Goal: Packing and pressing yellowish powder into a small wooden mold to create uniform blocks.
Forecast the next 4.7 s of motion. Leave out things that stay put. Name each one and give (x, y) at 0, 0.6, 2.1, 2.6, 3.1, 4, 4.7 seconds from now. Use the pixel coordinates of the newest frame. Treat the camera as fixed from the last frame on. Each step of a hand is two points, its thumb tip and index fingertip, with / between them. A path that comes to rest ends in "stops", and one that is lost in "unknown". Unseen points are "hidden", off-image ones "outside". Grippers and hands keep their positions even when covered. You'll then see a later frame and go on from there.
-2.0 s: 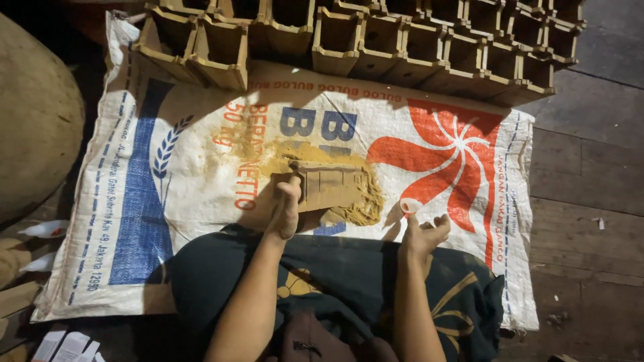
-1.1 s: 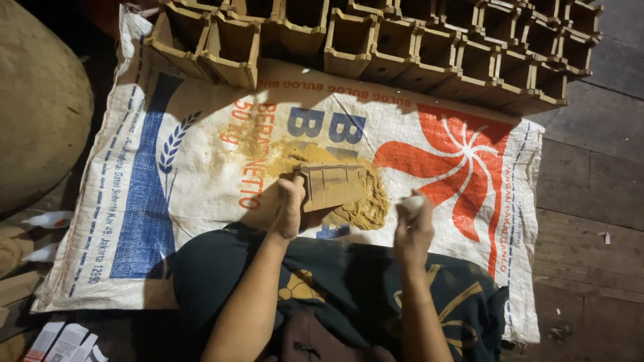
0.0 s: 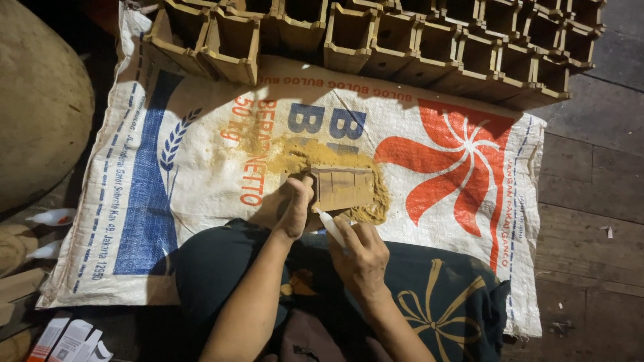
small white glue bottle: (333, 228) (329, 230) (347, 226) (355, 225) (361, 224) (373, 222) (397, 213)
right hand: (332, 231)/(336, 220) (329, 231)/(333, 222) (346, 225)/(350, 218) (352, 224)/(358, 220) (360, 222)/(366, 219) (370, 222)/(377, 214) (390, 216)/(401, 210)

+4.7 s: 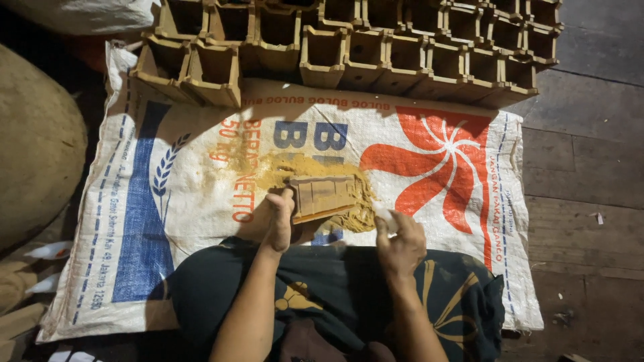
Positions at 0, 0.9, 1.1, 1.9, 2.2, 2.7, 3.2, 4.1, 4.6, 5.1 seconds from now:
small open wooden box mold: (322, 197) (259, 163) (279, 178) (319, 203) (329, 206) (326, 211) (294, 210) (319, 219) stops
small white glue bottle: (385, 217) (413, 212) (416, 213) stops
left hand: (276, 197)/(297, 183) (278, 188)/(270, 178) (279, 186)/(270, 173) (275, 187)/(298, 183) (269, 182)/(290, 224) (301, 198)/(307, 182) (276, 216)/(274, 213) (294, 222)/(297, 221) (299, 226)/(301, 227) (298, 225)/(302, 226)
right hand: (379, 220)/(389, 214) (408, 213)/(418, 208) (412, 211)/(422, 210) (352, 219)/(359, 206) (348, 222)/(357, 206) (369, 209)/(362, 197) (359, 210)/(358, 202) (355, 216)/(357, 210) (357, 217)/(361, 210) (359, 213)/(362, 204)

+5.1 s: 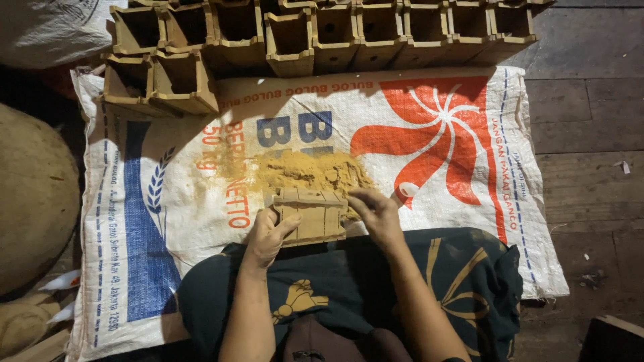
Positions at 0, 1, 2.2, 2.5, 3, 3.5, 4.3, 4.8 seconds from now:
small open wooden box mold: (310, 215) (313, 218) (300, 208) (300, 208) (302, 208) (304, 208) (284, 198) (264, 194)
small white glue bottle: (408, 190) (408, 190) (346, 203) (346, 203) (346, 206) (346, 207) (397, 194) (393, 193)
left hand: (289, 223)/(293, 224) (293, 221)/(299, 220) (267, 207)/(277, 210) (268, 196)/(279, 215) (271, 203)/(287, 198) (271, 206)/(286, 194) (278, 214)/(280, 211) (290, 211)/(282, 205)
right hand: (347, 203)/(349, 193) (349, 204)/(353, 194) (348, 206)/(352, 196) (353, 205)/(351, 197) (352, 209)/(349, 199) (353, 211)/(351, 200) (397, 204)/(400, 188) (399, 196)/(407, 173)

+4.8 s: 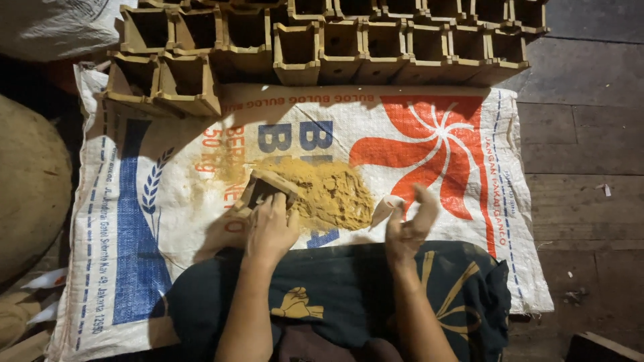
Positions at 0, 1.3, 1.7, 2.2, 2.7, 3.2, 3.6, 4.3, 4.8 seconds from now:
small open wooden box mold: (268, 196) (287, 203) (293, 203) (294, 207) stops
left hand: (293, 214)/(285, 208) (267, 196)/(263, 167) (270, 196)/(270, 168) (279, 198)/(271, 170) (282, 195)/(268, 170) (282, 193)/(265, 169) (286, 198)/(272, 174) (293, 199)/(271, 171) (292, 205)/(274, 173)
right hand: (400, 206)/(410, 184) (332, 206)/(333, 205) (321, 199)/(323, 191) (314, 201)/(318, 187) (319, 197)/(320, 186) (317, 195)/(321, 181) (333, 197)/(336, 195) (301, 199)/(300, 195) (295, 198)/(297, 192)

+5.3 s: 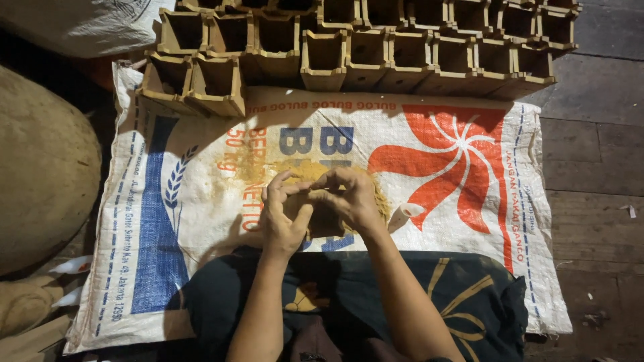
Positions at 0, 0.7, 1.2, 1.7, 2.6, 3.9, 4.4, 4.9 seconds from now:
small open wooden box mold: (317, 211) (313, 201) (312, 199) (313, 199) stops
left hand: (310, 204)/(292, 174) (302, 188)/(284, 169) (298, 185)/(277, 169) (297, 184)/(279, 170) (301, 185)/(280, 170) (302, 184)/(283, 170) (301, 184)/(283, 172) (306, 184)/(288, 173)
right hand: (309, 195)/(315, 184) (361, 214)/(361, 211) (335, 224)/(337, 218) (330, 218)/(333, 210) (355, 206)/(355, 208) (325, 228)/(314, 228) (358, 217)/(361, 218) (308, 225)/(312, 222)

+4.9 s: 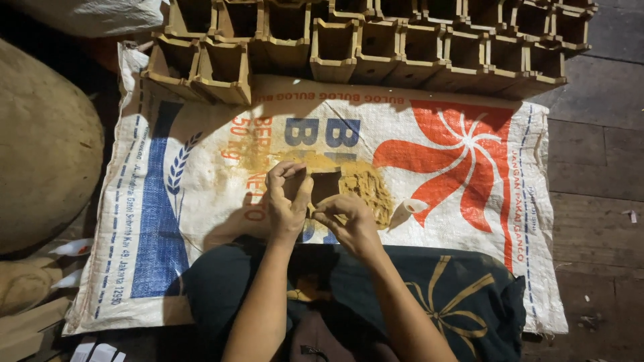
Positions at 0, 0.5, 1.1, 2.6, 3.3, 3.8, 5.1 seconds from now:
small open wooden box mold: (323, 189) (321, 189) (320, 191) (311, 190) stops
small white glue bottle: (414, 206) (414, 206) (414, 206) (412, 204) (356, 223) stops
left hand: (313, 177)/(295, 165) (312, 176)/(295, 164) (306, 177)/(289, 163) (294, 177)/(275, 166) (292, 175)/(274, 164) (293, 175)/(276, 164) (296, 175)/(279, 165)
right hand: (314, 218)/(318, 215) (310, 212)/(315, 203) (368, 213)/(372, 214) (404, 203)/(410, 193) (358, 226)/(360, 216) stops

